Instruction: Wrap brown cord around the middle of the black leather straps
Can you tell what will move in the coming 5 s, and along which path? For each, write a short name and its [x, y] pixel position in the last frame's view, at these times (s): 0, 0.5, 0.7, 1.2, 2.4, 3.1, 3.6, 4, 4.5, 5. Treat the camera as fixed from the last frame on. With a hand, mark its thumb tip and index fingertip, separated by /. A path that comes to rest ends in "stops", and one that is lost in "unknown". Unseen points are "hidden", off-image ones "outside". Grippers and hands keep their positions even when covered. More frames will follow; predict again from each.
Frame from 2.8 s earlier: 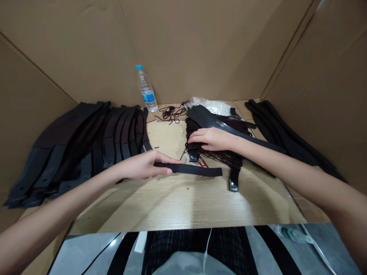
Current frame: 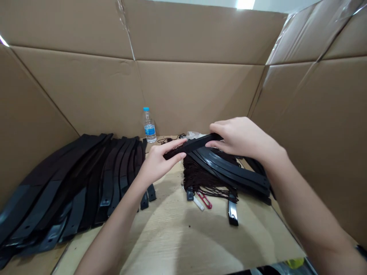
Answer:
curved black strap with brown wrapping: [167, 154] [161, 158] [169, 159] [166, 154] [169, 159] [175, 165] [181, 166] [179, 171] [179, 181] [185, 182]
brown cord: [182, 150] [179, 155] [184, 154] [183, 153] [185, 158] [189, 166] [191, 169] [193, 176] [202, 184] [207, 185]
left hand: [187, 154]/[187, 140] [183, 164]/[181, 154] [186, 159]/[181, 154] [174, 153]/[170, 156] [171, 157]/[174, 157] [178, 166]/[176, 166] [181, 168]/[180, 168] [181, 169]/[184, 171] [207, 195]/[209, 175] [212, 190]/[211, 182]
right hand: [208, 142]/[215, 140] [206, 148]/[208, 139] [215, 144]/[216, 142] [215, 156]/[216, 150] [213, 169]/[215, 166] [213, 168]/[217, 170] [214, 182]/[213, 186] [217, 191]/[224, 194] [222, 185]/[217, 182] [224, 190]/[219, 187]

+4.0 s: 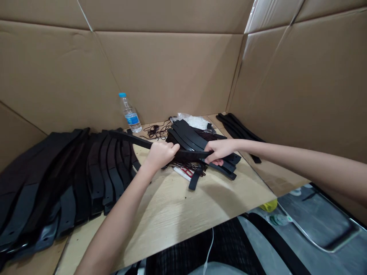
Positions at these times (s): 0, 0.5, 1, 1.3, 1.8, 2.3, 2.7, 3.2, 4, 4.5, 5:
curved black strap with brown wrapping: [169, 153] [170, 162] [176, 162] [178, 163] [184, 164] [189, 165] [190, 166] [189, 167] [191, 192] [188, 200] [187, 199]
brown cord: [183, 156] [192, 161] [197, 161] [195, 162] [198, 165] [198, 167] [198, 168] [199, 170] [195, 179] [195, 187] [194, 185]
left hand: [170, 151]/[174, 153] [198, 169]/[198, 152] [201, 164]/[201, 157] [198, 165]/[197, 159] [197, 167]/[196, 161] [198, 170]/[194, 163] [195, 167]/[193, 166] [196, 170]/[198, 165] [201, 197]/[199, 194] [201, 208]/[198, 204] [199, 206]/[197, 201]
right hand: [206, 164]/[213, 166] [210, 159]/[206, 158] [213, 163]/[208, 161] [216, 164]/[212, 163] [223, 170]/[218, 169] [225, 172]/[222, 172] [223, 174]/[221, 173] [217, 162]/[215, 167] [205, 164]/[200, 165] [210, 160]/[202, 162] [208, 169]/[201, 166]

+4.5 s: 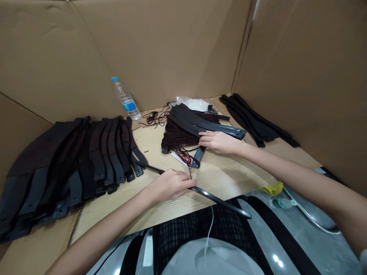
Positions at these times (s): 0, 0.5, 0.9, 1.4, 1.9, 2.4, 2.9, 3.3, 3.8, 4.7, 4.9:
curved black strap with brown wrapping: [182, 183] [181, 181] [181, 181] [181, 180] [181, 180] [180, 178] [168, 162] [152, 159] [155, 169] [142, 186] [142, 183]
brown cord: [190, 170] [189, 169] [189, 168] [188, 166] [189, 164] [185, 161] [182, 157] [176, 158] [177, 164] [171, 168] [173, 166]
left hand: [194, 190]/[193, 186] [192, 188]/[192, 184] [191, 188]/[190, 185] [190, 186]/[190, 183] [191, 186]/[191, 183] [189, 183]/[188, 181] [180, 163]/[183, 157] [180, 166]/[175, 154] [180, 174]/[170, 164] [167, 190]/[159, 185] [170, 177]/[166, 180]
right hand: [208, 144]/[200, 147] [205, 154]/[198, 151] [191, 166]/[195, 164] [199, 158]/[199, 158] [204, 166]/[204, 168] [211, 155]/[208, 154] [210, 172]/[203, 173] [213, 160]/[202, 154] [209, 167]/[211, 164] [198, 177]/[199, 175] [205, 169]/[205, 172]

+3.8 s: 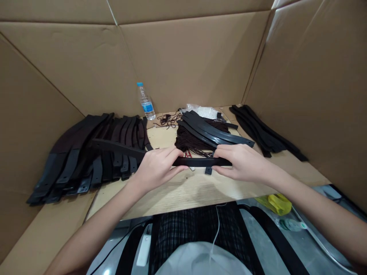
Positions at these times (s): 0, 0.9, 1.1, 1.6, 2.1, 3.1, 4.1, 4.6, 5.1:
curved black strap with brown wrapping: [167, 160] [154, 174] [156, 171] [161, 168] [164, 162] [171, 164] [169, 174] [134, 151] [135, 142]
brown cord: [186, 158] [181, 163] [182, 161] [183, 162] [185, 161] [194, 158] [186, 161] [156, 148] [168, 145]
left hand: [189, 166]/[180, 158] [176, 180]/[168, 176] [179, 168]/[175, 173] [179, 167]/[172, 165] [186, 166]/[178, 161] [183, 167]/[192, 159] [181, 178]/[190, 170] [153, 154]/[156, 145] [156, 145]/[159, 134]
right hand: [214, 166]/[217, 164] [203, 173]/[205, 172] [211, 166]/[210, 169] [207, 167]/[208, 169] [211, 161]/[209, 161] [206, 159]/[205, 159] [196, 143]/[187, 141] [195, 144]/[189, 145] [212, 133]/[212, 133]

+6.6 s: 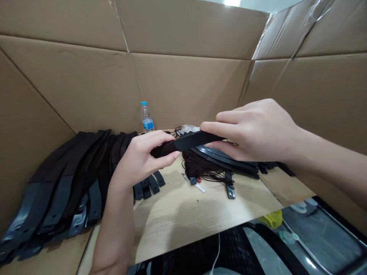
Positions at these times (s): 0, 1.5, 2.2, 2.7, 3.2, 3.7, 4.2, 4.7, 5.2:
curved black strap with brown wrapping: [156, 152] [158, 143] [168, 152] [157, 138] [162, 143] [162, 140] [165, 140] [165, 146] [167, 142]
brown cord: [176, 146] [175, 139] [178, 137] [176, 135] [177, 139] [179, 138] [182, 139] [182, 143] [183, 144]
left hand: [180, 151]/[177, 147] [174, 137]/[178, 134] [178, 139]/[179, 141] [178, 137]/[172, 132] [177, 139]/[173, 147] [178, 139]/[167, 139] [181, 141]/[178, 136] [180, 146]/[171, 144] [174, 144]/[178, 142]
right hand: [208, 140]/[205, 133] [191, 127]/[200, 121] [203, 103]/[206, 116] [201, 123]/[207, 114] [208, 119]/[203, 116] [211, 127]/[210, 124] [207, 139]/[211, 135] [208, 137]/[209, 133] [202, 146]/[206, 148]

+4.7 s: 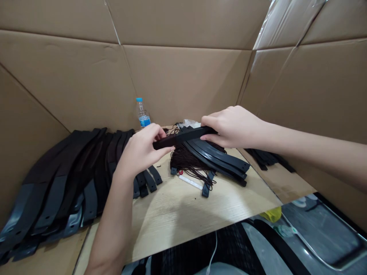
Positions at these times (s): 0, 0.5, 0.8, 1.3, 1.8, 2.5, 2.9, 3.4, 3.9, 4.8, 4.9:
curved black strap with brown wrapping: [158, 144] [161, 140] [164, 149] [170, 151] [174, 152] [176, 155] [180, 160] [182, 161] [184, 161] [194, 165] [194, 165]
brown cord: [176, 141] [178, 142] [182, 145] [188, 147] [193, 149] [194, 154] [198, 158] [201, 161] [203, 163] [209, 170] [209, 170]
left hand: [174, 145]/[165, 142] [169, 142]/[173, 139] [178, 150]/[171, 150] [181, 152]/[184, 145] [189, 155]/[189, 149] [189, 157]/[189, 153] [188, 162]/[188, 159] [197, 167]/[192, 165] [197, 165]/[197, 160] [206, 174]/[201, 169] [205, 175]/[199, 170]
right hand: [203, 135]/[205, 130] [198, 143]/[202, 145] [203, 142]/[206, 137] [207, 150]/[215, 148] [212, 153]/[210, 150] [215, 154]/[213, 152] [215, 161]/[215, 157] [216, 162]/[211, 156] [225, 165]/[216, 164] [222, 175]/[217, 172] [221, 176]/[216, 171]

